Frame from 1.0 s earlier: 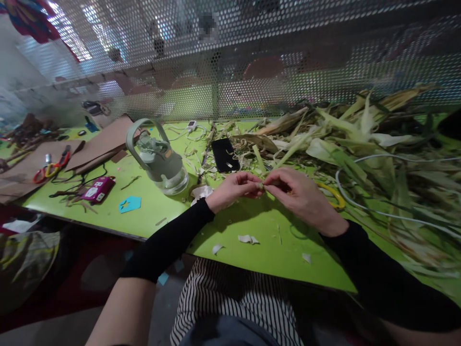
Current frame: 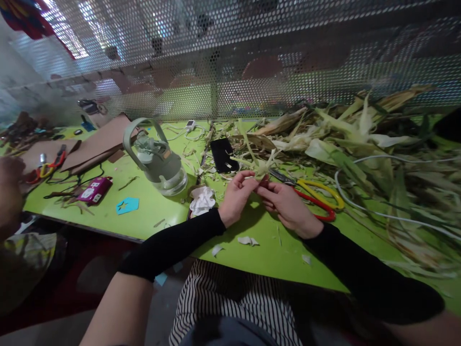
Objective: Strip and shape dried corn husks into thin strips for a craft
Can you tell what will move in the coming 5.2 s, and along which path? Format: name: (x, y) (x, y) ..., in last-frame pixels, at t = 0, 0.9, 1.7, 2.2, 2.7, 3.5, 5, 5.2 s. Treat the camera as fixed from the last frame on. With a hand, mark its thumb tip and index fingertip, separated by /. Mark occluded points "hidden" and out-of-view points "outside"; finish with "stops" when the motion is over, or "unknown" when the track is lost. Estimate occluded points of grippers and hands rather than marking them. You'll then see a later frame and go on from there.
woven corn husk strips: (259, 173) (253, 174) (258, 176) (277, 195) (266, 182) (262, 185) (257, 176) (259, 177)
left hand: (261, 178)/(253, 175) (260, 174)/(263, 172) (270, 183)/(256, 189) (274, 198)/(272, 209) (264, 180)/(264, 189) (256, 175)/(254, 180) (260, 184)/(262, 186) (267, 185)/(261, 189)
right hand: (250, 187)/(257, 191) (248, 215)/(257, 220) (271, 170)/(277, 182) (269, 171)/(267, 182) (266, 171)/(266, 183) (258, 183)/(264, 186) (253, 185)/(262, 195) (259, 183)/(268, 197)

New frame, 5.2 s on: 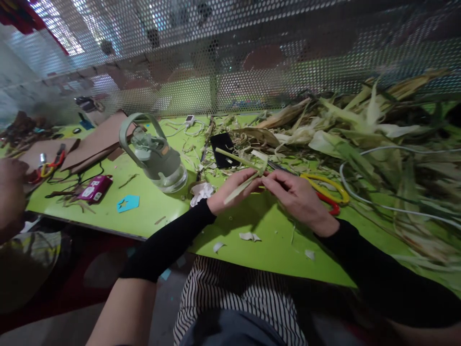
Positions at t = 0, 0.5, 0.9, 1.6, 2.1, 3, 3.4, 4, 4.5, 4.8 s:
woven corn husk strips: (261, 172) (262, 175) (264, 174) (260, 177) (266, 181) (274, 190) (271, 194) (265, 180) stops
left hand: (269, 180)/(263, 184) (263, 178)/(259, 186) (265, 173)/(268, 176) (261, 180)/(257, 181) (269, 188)/(265, 190) (277, 201)/(275, 201) (281, 203)/(275, 206) (265, 178)/(264, 185) (263, 175)/(261, 181) (266, 176)/(267, 178)
right hand: (260, 178)/(270, 192) (261, 188)/(273, 199) (259, 189)/(271, 202) (264, 177)/(272, 191) (265, 171)/(271, 187) (260, 180)/(267, 182) (257, 182)/(262, 183) (262, 171)/(270, 181) (267, 167)/(272, 174) (266, 166)/(270, 175)

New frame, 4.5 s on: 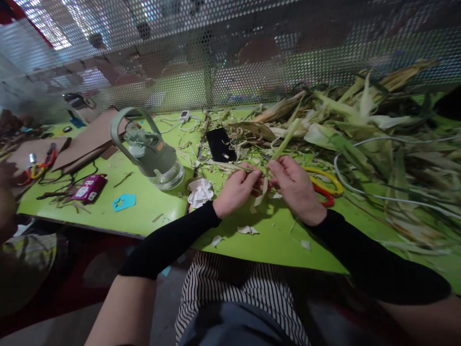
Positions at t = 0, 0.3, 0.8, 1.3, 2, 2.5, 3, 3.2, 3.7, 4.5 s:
woven corn husk strips: (265, 173) (264, 171) (268, 175) (262, 171) (258, 173) (260, 171) (258, 169) (262, 171) (260, 173) (255, 166)
left hand: (260, 169)/(258, 175) (263, 170)/(263, 172) (263, 178)/(263, 184) (265, 172)/(262, 175) (259, 171)/(250, 178) (258, 168)/(251, 175) (263, 173)/(256, 174) (257, 175)/(259, 174) (264, 177)/(261, 179) (251, 169)/(259, 166)
right hand: (264, 160)/(269, 167) (263, 160)/(267, 168) (264, 161)/(270, 169) (261, 163)/(264, 166) (253, 181)/(260, 174) (259, 173)/(264, 172) (258, 168)/(258, 172) (261, 165)/(261, 168) (256, 168)/(260, 172) (262, 164)/(271, 177)

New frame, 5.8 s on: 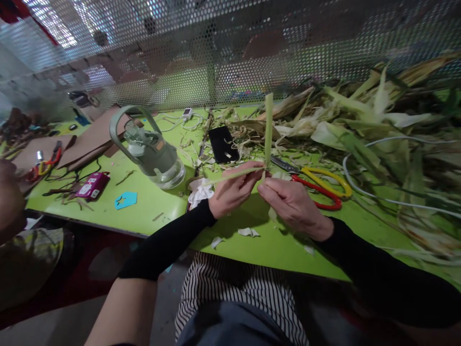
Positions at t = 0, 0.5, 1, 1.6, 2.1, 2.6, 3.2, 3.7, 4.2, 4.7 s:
woven corn husk strips: (265, 170) (263, 171) (260, 170) (259, 177) (277, 184) (275, 183) (253, 166) (262, 168) (252, 165) (263, 174)
left hand: (261, 171)/(267, 170) (262, 170)/(266, 167) (261, 169)/(257, 171) (254, 181)/(258, 177) (273, 196)/(267, 199) (279, 195)/(273, 199) (254, 163)/(252, 164) (267, 173)/(263, 172) (252, 169)/(251, 170) (267, 183)/(264, 188)
right hand: (258, 186)/(279, 200) (249, 189)/(267, 200) (261, 170)/(266, 184) (265, 161)/(271, 177) (255, 177)/(259, 179) (256, 173)/(259, 176) (256, 184)/(250, 188) (265, 163)/(269, 162) (254, 184)/(255, 185) (263, 169)/(265, 173)

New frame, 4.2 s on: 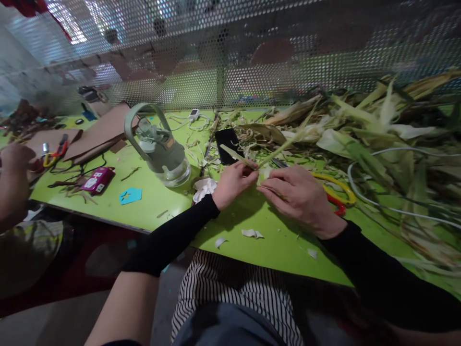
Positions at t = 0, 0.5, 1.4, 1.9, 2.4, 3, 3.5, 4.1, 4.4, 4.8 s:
woven corn husk strips: (259, 167) (270, 177) (266, 174) (273, 186) (270, 186) (271, 186) (272, 187) (271, 190) (270, 190) (270, 179)
left hand: (258, 172)/(257, 173) (273, 186)/(270, 191) (276, 182)/(273, 187) (275, 190)/(274, 197) (275, 185)/(270, 190) (270, 185)/(270, 190) (270, 193)/(272, 192) (270, 197)/(270, 196) (269, 194)/(269, 195) (266, 188)/(268, 186)
right hand: (260, 187)/(261, 187) (271, 172)/(272, 177) (269, 175)/(265, 179) (270, 176)/(268, 178) (273, 183)/(275, 185) (274, 183)/(276, 187) (275, 183)/(279, 188) (272, 192)/(271, 194) (271, 188)/(271, 190) (272, 181)/(272, 181)

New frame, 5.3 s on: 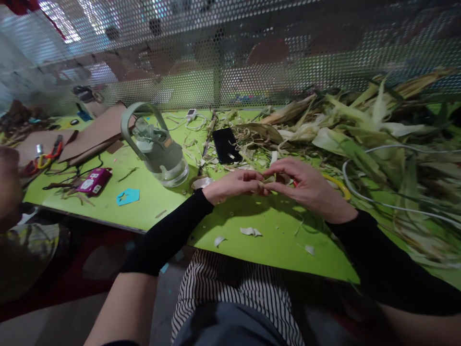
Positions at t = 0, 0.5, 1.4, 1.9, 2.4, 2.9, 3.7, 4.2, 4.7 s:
woven corn husk strips: (265, 181) (264, 174) (254, 163) (263, 170) (265, 179) (268, 182) (280, 178) (271, 175) (262, 174)
left hand: (261, 188)/(264, 187) (263, 180)/(264, 180) (258, 161)/(260, 158) (265, 180)/(266, 175) (268, 193)/(261, 191) (269, 198)/(263, 201) (288, 192)/(267, 200) (274, 174)/(259, 186) (265, 166)/(259, 182)
right hand: (265, 181)/(264, 178) (268, 176)/(265, 171) (247, 198)/(263, 206) (270, 168)/(277, 187) (264, 171)/(267, 177) (260, 182)/(263, 180) (274, 163)/(278, 167) (268, 165)/(269, 176) (272, 167)/(273, 185)

